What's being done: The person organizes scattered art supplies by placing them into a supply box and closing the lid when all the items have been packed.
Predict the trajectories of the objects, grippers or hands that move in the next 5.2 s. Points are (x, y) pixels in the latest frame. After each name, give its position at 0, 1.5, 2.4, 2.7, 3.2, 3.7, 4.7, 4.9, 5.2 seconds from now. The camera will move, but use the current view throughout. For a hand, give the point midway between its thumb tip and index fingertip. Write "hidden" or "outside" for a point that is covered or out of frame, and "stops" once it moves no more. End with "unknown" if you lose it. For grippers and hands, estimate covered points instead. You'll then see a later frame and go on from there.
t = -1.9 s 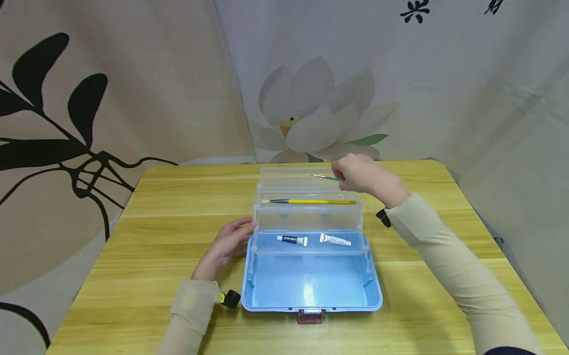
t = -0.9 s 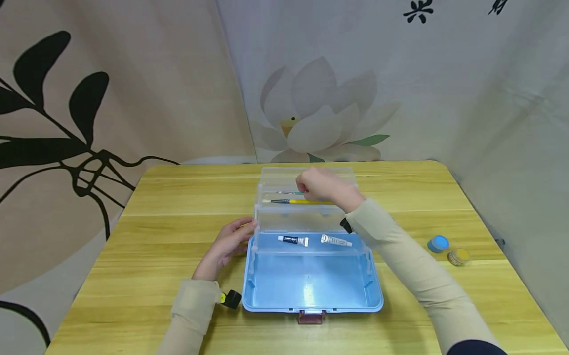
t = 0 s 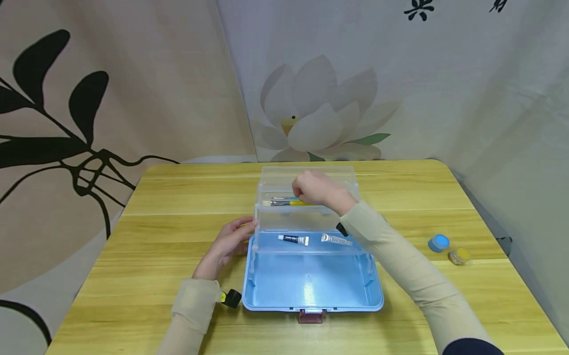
small blue-lidded paint jar: (439, 244) (439, 244) (439, 244) (439, 244) (439, 244) (440, 243) (419, 210) (410, 198) (387, 180)
right hand: (294, 197) (333, 184) (397, 197) (415, 211) (430, 232) (431, 241) (411, 209) (402, 197) (379, 181)

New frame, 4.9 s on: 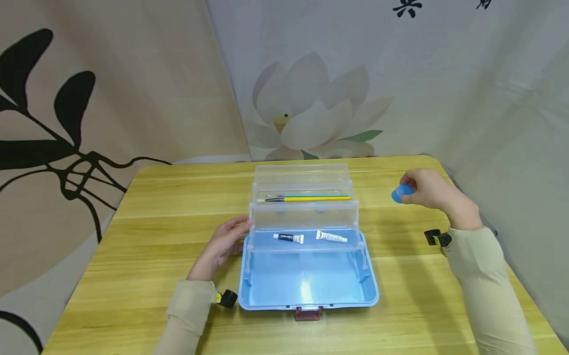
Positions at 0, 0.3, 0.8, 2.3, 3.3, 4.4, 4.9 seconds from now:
small blue-lidded paint jar: (402, 193) (379, 176) (336, 169) (287, 173) stops
right hand: (395, 193) (371, 177) (329, 169) (280, 175) (280, 175) (307, 171) (329, 178)

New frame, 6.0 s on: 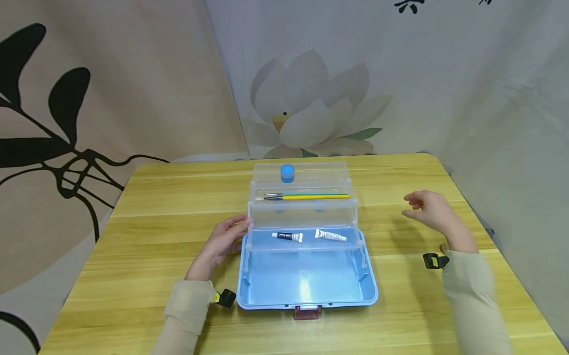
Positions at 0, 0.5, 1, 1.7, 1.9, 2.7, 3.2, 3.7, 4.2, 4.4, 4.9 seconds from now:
small yellow-lidded paint jar: (450, 249) (450, 249) (450, 247) (442, 236) (431, 220) (368, 172) (339, 166) (329, 170) (326, 172) stops
right hand: (398, 207) (427, 228) (439, 242) (430, 234) (417, 220) (356, 174) (329, 168) (319, 172) (316, 174) stops

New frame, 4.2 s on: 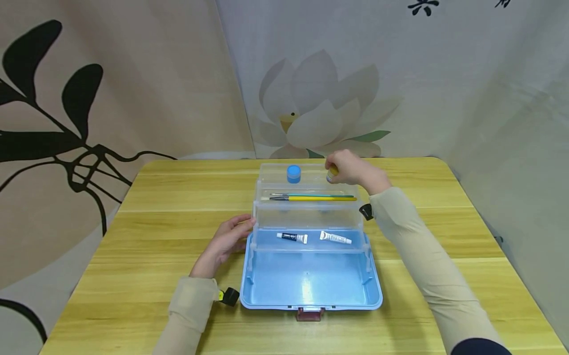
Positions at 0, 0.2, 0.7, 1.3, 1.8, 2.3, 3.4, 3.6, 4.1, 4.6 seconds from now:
left hand: (249, 217) (249, 217) (249, 217) (249, 217) (248, 221) (239, 245) (244, 262) stops
right hand: (322, 175) (322, 176) (321, 176) (322, 175) (323, 174) (341, 162) (351, 185) (349, 194) stops

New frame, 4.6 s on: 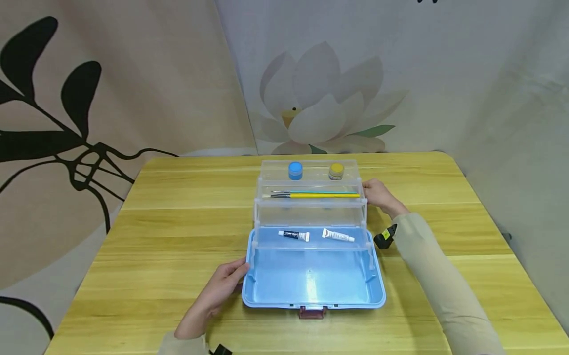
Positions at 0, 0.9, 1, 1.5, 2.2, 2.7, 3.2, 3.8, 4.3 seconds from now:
left hand: (246, 260) (247, 260) (247, 260) (248, 261) (247, 263) (245, 261) (241, 254) (250, 254) (251, 250)
right hand: (350, 191) (355, 174) (356, 173) (361, 177) (375, 174) (375, 207) (377, 247) (374, 256) (362, 291)

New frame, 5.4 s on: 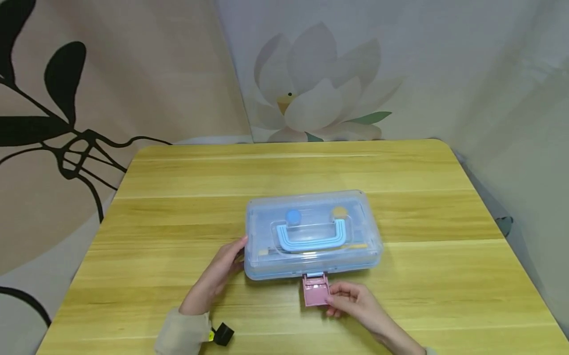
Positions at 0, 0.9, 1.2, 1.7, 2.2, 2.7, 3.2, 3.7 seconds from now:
right hand: (320, 298) (319, 272) (313, 269) (312, 272) (312, 272) (310, 267) (332, 252) unknown

